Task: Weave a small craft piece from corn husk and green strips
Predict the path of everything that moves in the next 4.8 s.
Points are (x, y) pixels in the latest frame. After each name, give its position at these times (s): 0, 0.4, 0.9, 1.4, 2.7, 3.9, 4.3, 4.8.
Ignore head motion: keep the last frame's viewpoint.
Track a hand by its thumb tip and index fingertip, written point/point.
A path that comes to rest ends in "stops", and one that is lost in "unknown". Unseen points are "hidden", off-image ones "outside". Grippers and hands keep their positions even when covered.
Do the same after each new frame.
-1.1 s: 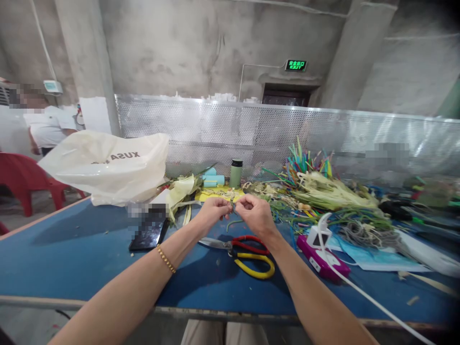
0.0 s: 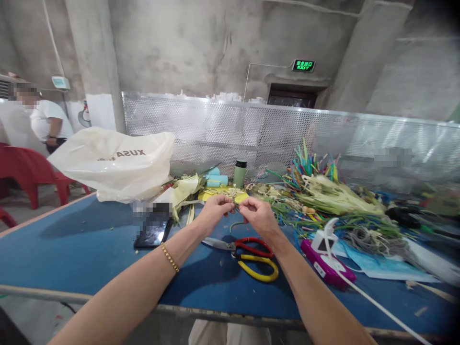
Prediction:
left hand: (236, 208)/(234, 209) (235, 202)/(230, 203) (237, 210)/(235, 209) (238, 210)/(235, 210) (238, 205)/(237, 205) (237, 205)/(236, 211) (242, 207)/(230, 216) (239, 197)/(235, 203)
right hand: (241, 209)/(241, 212) (246, 206)/(246, 210) (240, 208)/(239, 212) (240, 205)/(240, 211) (242, 201)/(243, 209) (242, 199)/(243, 205) (242, 201)/(242, 205) (237, 205)/(237, 212)

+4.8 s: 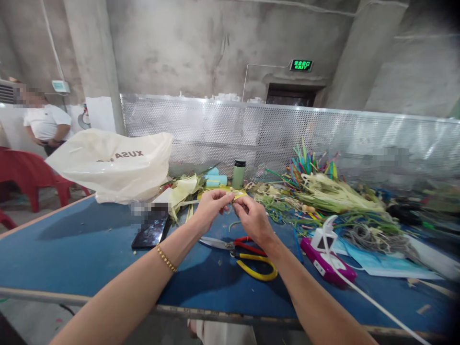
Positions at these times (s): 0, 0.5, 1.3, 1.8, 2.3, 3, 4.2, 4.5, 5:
small woven corn husk and green strip piece: (233, 199) (231, 200) (229, 202) (230, 201) (224, 201) (228, 202) (237, 207) (236, 207) (239, 212)
left hand: (237, 195)/(233, 201) (234, 197)/(229, 205) (231, 198)/(225, 205) (233, 199)/(226, 204) (223, 183)/(225, 197) (231, 190)/(227, 203) (241, 213)/(239, 215) (238, 206)/(236, 213) (245, 212)/(237, 219)
right hand: (235, 203)/(235, 210) (229, 204)/(229, 213) (228, 208)/(231, 211) (230, 208)/(228, 216) (229, 207)/(230, 214) (227, 207)/(226, 211) (238, 200)/(240, 206) (243, 197)/(247, 203) (240, 197)/(243, 204)

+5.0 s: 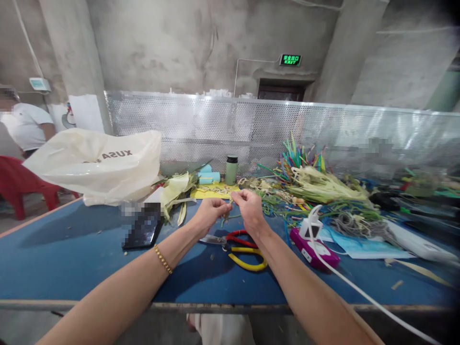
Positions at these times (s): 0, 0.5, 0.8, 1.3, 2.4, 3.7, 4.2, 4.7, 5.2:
small woven corn husk and green strip piece: (229, 206) (222, 198) (222, 198) stops
left hand: (235, 206)/(228, 213) (225, 199)/(221, 202) (225, 200)/(222, 201) (225, 206)/(224, 202) (223, 205)/(222, 209) (224, 205)/(222, 207) (223, 205)/(222, 207) (225, 205)/(223, 207) (219, 209)/(219, 211)
right hand: (230, 191)/(234, 198) (232, 193)/(233, 199) (224, 202)/(224, 207) (226, 200)/(227, 206) (227, 203)/(224, 206) (224, 202)/(226, 206) (226, 204)/(227, 207) (228, 204)/(231, 210) (228, 208)/(230, 212)

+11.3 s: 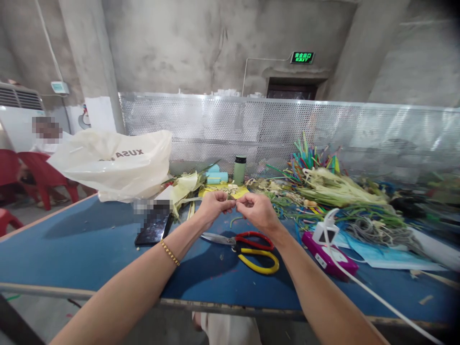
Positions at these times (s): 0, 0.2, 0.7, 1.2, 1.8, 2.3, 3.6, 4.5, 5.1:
left hand: (239, 204)/(229, 207) (237, 203)/(228, 208) (233, 207)/(230, 210) (235, 207)/(232, 211) (231, 210)/(226, 209) (229, 208)/(227, 208) (231, 209)/(226, 209) (228, 213)/(226, 213) (234, 211)/(230, 214)

